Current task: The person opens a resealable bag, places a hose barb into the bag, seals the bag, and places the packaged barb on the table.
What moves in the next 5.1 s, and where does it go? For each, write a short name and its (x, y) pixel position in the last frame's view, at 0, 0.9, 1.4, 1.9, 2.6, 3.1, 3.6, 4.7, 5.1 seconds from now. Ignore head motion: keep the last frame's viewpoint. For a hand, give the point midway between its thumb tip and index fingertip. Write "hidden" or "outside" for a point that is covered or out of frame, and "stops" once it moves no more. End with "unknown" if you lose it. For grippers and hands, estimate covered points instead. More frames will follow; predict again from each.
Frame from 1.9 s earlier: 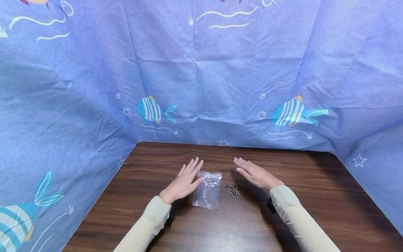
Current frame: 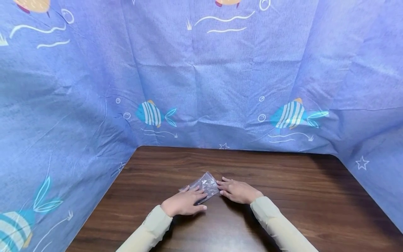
left hand: (207, 203) (202, 195) (203, 191) (208, 181) (213, 183) (214, 186) stops
right hand: (219, 190) (216, 198) (216, 197) (220, 181) (219, 180) (214, 184) stops

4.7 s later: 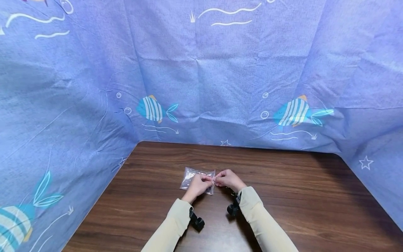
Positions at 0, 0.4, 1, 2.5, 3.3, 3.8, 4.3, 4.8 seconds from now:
clear resealable plastic bag: (198, 180) (198, 180) (199, 179) (206, 179) stops
left hand: (213, 184) (213, 184) (212, 183) (202, 179) (201, 180) (206, 175) (212, 179) (213, 180)
right hand: (214, 183) (215, 183) (216, 182) (220, 183) (224, 184) (222, 183) (221, 183) (224, 180)

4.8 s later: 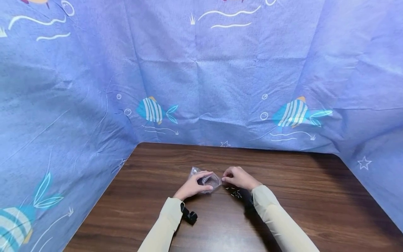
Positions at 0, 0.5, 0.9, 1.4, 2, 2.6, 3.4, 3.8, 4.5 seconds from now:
small metal hose barb: hidden (237, 186) (237, 186) (237, 186) (237, 186) (232, 179) (221, 174) (217, 174) (215, 175)
right hand: (224, 180) (233, 181) (238, 188) (238, 189) (239, 188) (235, 181) (224, 175) (219, 177) (218, 177)

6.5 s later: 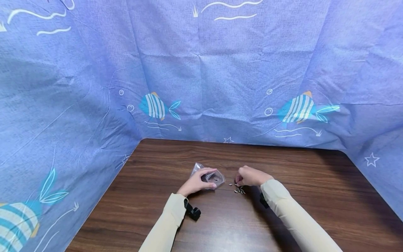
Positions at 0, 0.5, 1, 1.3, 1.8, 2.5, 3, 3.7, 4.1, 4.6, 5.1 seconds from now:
small metal hose barb: (236, 185) (236, 185) (235, 185) (235, 184) (232, 179) (223, 175) (220, 173) hidden hidden hidden hidden
right hand: (239, 187) (239, 187) (238, 186) (238, 185) (235, 181) (225, 177) (223, 177) (224, 179) (231, 181) (236, 183) (232, 186)

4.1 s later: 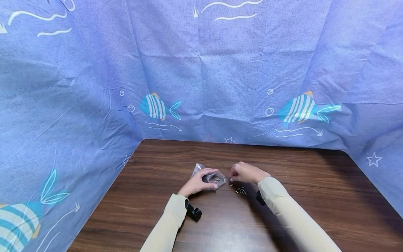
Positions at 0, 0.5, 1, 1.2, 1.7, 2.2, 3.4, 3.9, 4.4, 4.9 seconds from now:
small metal hose barb: (231, 185) (231, 185) (231, 185) (231, 185) (231, 185) (231, 184) (223, 174) (220, 173) (219, 175) hidden
right hand: (232, 182) (237, 184) (233, 187) (232, 188) (233, 188) (234, 185) (224, 178) (222, 178) (220, 178) (231, 182)

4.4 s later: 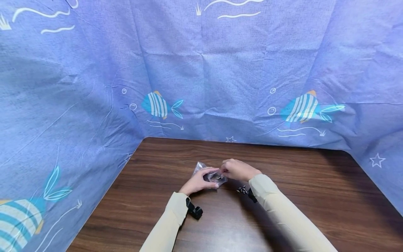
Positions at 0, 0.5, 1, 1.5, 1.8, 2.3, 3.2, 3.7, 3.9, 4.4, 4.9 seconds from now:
small metal hose barb: (244, 187) (244, 187) (244, 187) (244, 187) (244, 187) (244, 186) (234, 177) (228, 174) (226, 174) stops
right hand: (222, 177) (232, 181) (244, 185) (246, 189) (247, 189) (246, 187) (236, 178) (229, 177) (227, 178) stops

